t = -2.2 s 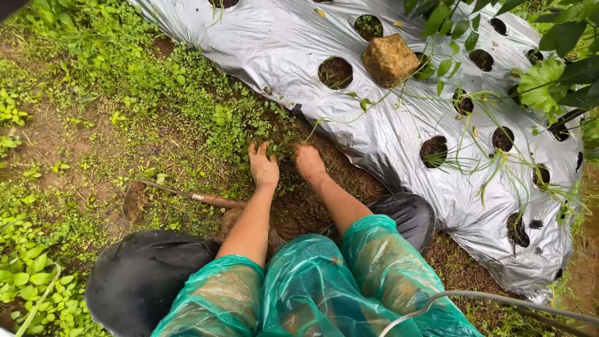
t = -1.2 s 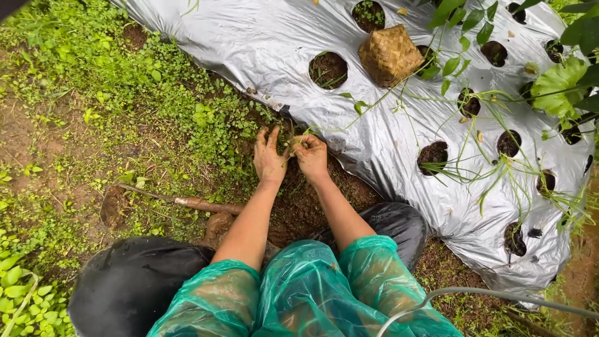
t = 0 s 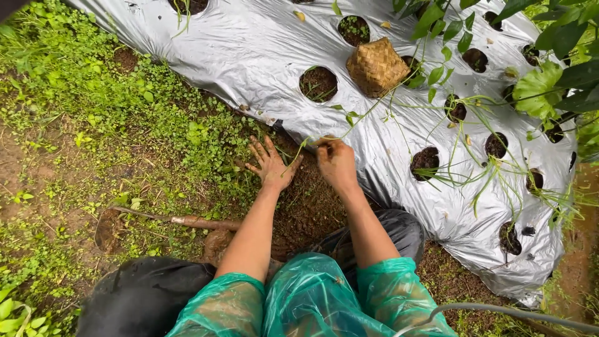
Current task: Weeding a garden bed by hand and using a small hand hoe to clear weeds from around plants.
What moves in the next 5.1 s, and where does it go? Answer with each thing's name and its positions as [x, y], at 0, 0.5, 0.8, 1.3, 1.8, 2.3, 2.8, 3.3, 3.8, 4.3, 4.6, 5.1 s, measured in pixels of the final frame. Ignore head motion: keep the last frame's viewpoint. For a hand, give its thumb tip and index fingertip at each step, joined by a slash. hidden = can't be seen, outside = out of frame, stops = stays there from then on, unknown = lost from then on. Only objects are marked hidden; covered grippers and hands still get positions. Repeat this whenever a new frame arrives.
small green weed sprig: [316, 88] [316, 88] hidden hidden hidden hidden hidden hidden [316, 81] [338, 78] [303, 114] [261, 154]
left hand: [303, 155]/[265, 136] [305, 156]/[266, 137] [307, 158]/[266, 136] [307, 159]/[269, 137] [307, 159]/[268, 137] [306, 159]/[267, 137] [307, 160]/[267, 137] [307, 160]/[268, 138] [307, 160]/[269, 138] [306, 161]/[265, 140] [298, 166]/[267, 138] [230, 173]/[230, 167]
right hand: [322, 150]/[314, 147] [354, 134]/[346, 139] [324, 94]/[315, 90] [323, 93]/[315, 90] [317, 96]/[310, 88] [317, 99]/[315, 92] [312, 100]/[308, 95] [313, 100]/[309, 97] [316, 95]/[313, 95] [326, 84]/[323, 83] [293, 117]/[289, 114] [259, 163]/[251, 160]

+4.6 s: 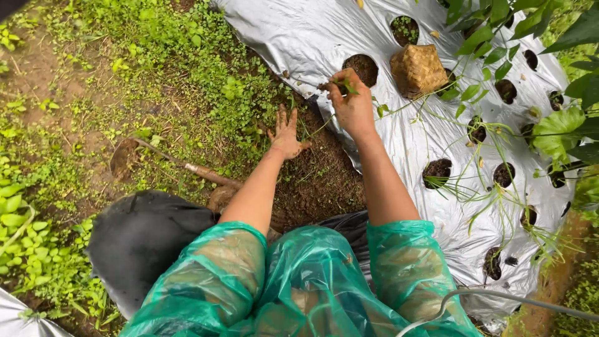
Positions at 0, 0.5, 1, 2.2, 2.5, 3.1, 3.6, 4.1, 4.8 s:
small green weed sprig: [344, 86] [296, 114] hidden hidden hidden hidden hidden hidden hidden
handful of leafy weeds: hidden hidden hidden hidden hidden [251, 134] [250, 132] [221, 130] [250, 142]
left hand: [317, 142]/[295, 108] [253, 131]/[253, 126] [251, 166]/[253, 158] [256, 166]/[258, 169] [252, 149]/[254, 150] [256, 165]/[239, 143] [253, 145]/[256, 150] [216, 128]/[214, 125] [238, 133]/[246, 121]
right hand: [334, 86]/[332, 82] [292, 120]/[285, 116] [273, 176]/[272, 166] [283, 162]/[281, 159] [281, 168]/[277, 164] [279, 148]/[273, 139] [268, 154]/[262, 148] [268, 146]/[265, 140] [255, 164]/[248, 149]

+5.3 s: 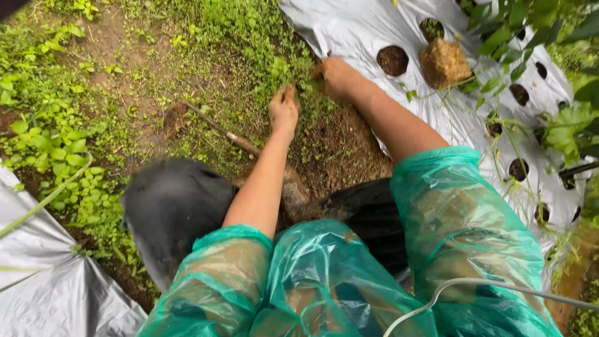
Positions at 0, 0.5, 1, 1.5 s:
handful of leafy weeds: [291, 90] [287, 99] [292, 107] [269, 109]
left hand: [286, 87]/[286, 88] [293, 100]/[285, 96] [294, 118]/[291, 109] [278, 120]/[265, 114]
right hand: [318, 88]/[315, 84] [324, 92]/[316, 89] [312, 114]/[305, 115] [312, 97]/[297, 88]

